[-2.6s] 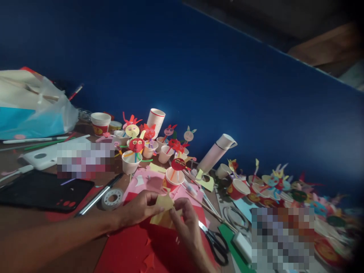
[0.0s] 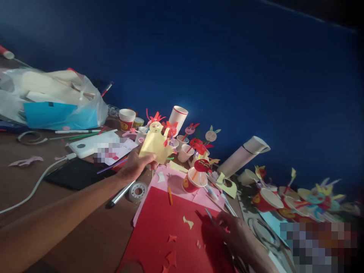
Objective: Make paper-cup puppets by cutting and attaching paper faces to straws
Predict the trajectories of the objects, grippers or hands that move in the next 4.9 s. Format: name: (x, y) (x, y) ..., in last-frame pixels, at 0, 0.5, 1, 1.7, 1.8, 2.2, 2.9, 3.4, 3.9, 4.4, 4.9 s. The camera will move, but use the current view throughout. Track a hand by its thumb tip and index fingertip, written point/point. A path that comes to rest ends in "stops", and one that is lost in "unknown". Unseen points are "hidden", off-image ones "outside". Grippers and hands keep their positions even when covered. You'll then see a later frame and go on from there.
yellow paper sheet with cut-outs: (156, 146) (142, 136) (137, 141) (142, 147) (142, 147) (140, 146) (141, 147) (141, 148) (142, 149) (154, 129) (150, 108)
black-handled scissors: (224, 240) (194, 221) (211, 226) stops
left hand: (157, 156)/(157, 159) (145, 147)/(144, 152) (140, 152)/(138, 158) (143, 155)/(141, 161) (143, 155)/(141, 161) (142, 155)/(141, 160) (143, 156)/(141, 162) (144, 157)/(142, 163) (146, 158)/(144, 163) (158, 139)/(156, 143) (156, 122)/(156, 125)
right hand: (216, 222)/(216, 227) (188, 219)/(190, 224) (184, 210)/(180, 202) (181, 198)/(175, 195) (175, 189)/(168, 185) (166, 168)/(165, 165) (165, 172)/(164, 173) (171, 167)/(169, 167) (172, 166)/(170, 167) (164, 178)/(161, 176) (170, 173)/(168, 173)

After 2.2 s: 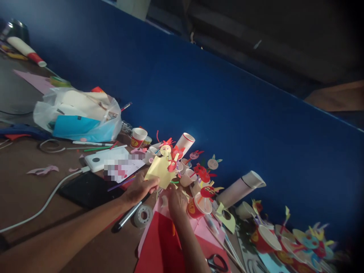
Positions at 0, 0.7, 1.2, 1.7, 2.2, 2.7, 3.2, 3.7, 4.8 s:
yellow paper sheet with cut-outs: (161, 171) (161, 171) (162, 172) (163, 174) (178, 158) (183, 144) (185, 150) (194, 175) (182, 231)
small pink paper face circle: hidden hidden hidden hidden hidden hidden hidden (187, 216) (195, 233)
left hand: (160, 179)/(158, 183) (161, 180)/(158, 186) (162, 181)/(159, 186) (164, 182)/(161, 186) (177, 166)/(175, 170) (182, 154)/(181, 156) (185, 161)/(183, 163) (192, 184)/(190, 187) (184, 223)/(183, 215)
right hand: (172, 191)/(170, 188) (172, 196)/(169, 197) (176, 191)/(174, 190) (177, 190)/(174, 191) (169, 202)/(165, 199) (175, 198)/(172, 197) (174, 196)/(172, 197) (190, 212)/(189, 207) (199, 233)/(196, 239)

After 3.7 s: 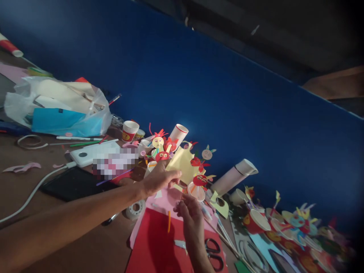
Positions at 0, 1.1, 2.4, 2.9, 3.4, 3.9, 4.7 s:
yellow paper sheet with cut-outs: (183, 165) (172, 220) (173, 237) stops
small pink paper face circle: (177, 206) (186, 220) (182, 224) (178, 226) (177, 222) (179, 218) (180, 220)
left hand: (181, 174)/(179, 177) (175, 212)/(175, 204) (180, 229)/(179, 231) (179, 227)/(177, 227) (178, 224)/(176, 225) (182, 218)/(175, 221) (184, 225)/(178, 229)
right hand: (180, 201)/(180, 197) (189, 220)/(187, 226) (187, 223)/(184, 230) (186, 224)/(182, 231) (196, 219)/(191, 237) (186, 224)/(179, 230) (186, 223)/(181, 232)

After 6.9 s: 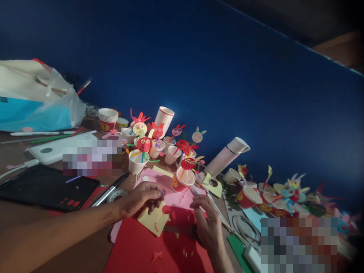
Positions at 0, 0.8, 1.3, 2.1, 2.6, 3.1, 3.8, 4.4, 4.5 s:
small pink paper face circle: (163, 193) (163, 197) (165, 198) (164, 198) (163, 195) (166, 204) (158, 189) hidden hidden
left hand: (163, 194)/(161, 200) (164, 197)/(162, 204) (166, 199)/(163, 204) (163, 199)/(162, 206) (162, 198)/(161, 204) (166, 204)/(161, 213) (161, 183)/(159, 199) (151, 204)/(146, 205) (153, 201)/(147, 206)
right hand: (197, 206)/(191, 209) (192, 205)/(186, 204) (193, 204)/(186, 200) (190, 201)/(187, 197) (194, 199)/(192, 203) (187, 204)/(182, 201) (176, 208)/(175, 211) (168, 222)/(164, 224) (169, 222)/(164, 223)

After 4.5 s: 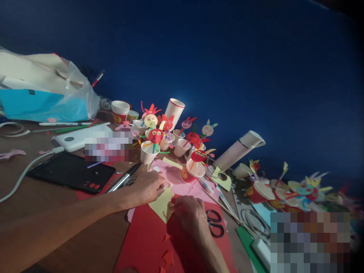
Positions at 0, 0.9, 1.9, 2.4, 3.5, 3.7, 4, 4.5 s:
yellow paper sheet with cut-outs: (163, 204) (176, 208) (173, 211) (169, 210) stops
left hand: (164, 189)/(159, 193) (175, 193)/(170, 194) (184, 200)/(179, 198) (176, 195)/(174, 194) stops
right hand: (180, 209)/(175, 209) (185, 198)/(184, 200) (182, 198)/(186, 192) (186, 195)/(181, 203) (181, 199)/(178, 205) (182, 200)/(178, 206) (181, 199)/(177, 206) (183, 196)/(177, 206)

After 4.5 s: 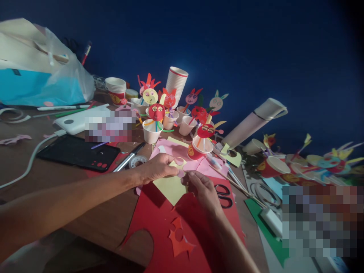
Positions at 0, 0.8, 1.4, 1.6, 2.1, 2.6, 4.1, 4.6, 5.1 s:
yellow paper sheet with cut-outs: (172, 186) (175, 184) (179, 175) (179, 175) (180, 169) (180, 169) (165, 146) (159, 145) (157, 146)
black-handled scissors: (221, 196) (221, 196) (221, 196) (221, 196) (221, 196) (221, 196) (205, 192) (195, 183) (181, 170)
small pink paper face circle: (181, 174) (184, 174) (188, 170) (188, 170) (191, 167) (190, 167) (175, 145) (168, 143) (164, 138)
left hand: (181, 172)/(182, 169) (186, 166)/(182, 172) (188, 171)/(186, 173) (188, 170)/(189, 172) (189, 169)/(195, 162) (193, 170)/(194, 164) (175, 145)/(176, 143) (168, 145)/(170, 140) (164, 139)/(164, 136)
right hand: (189, 171)/(184, 181) (188, 174)/(187, 180) (192, 171)/(189, 176) (193, 170)/(190, 176) (196, 170)/(191, 171) (193, 170)/(189, 173) (222, 199)/(211, 189) unknown

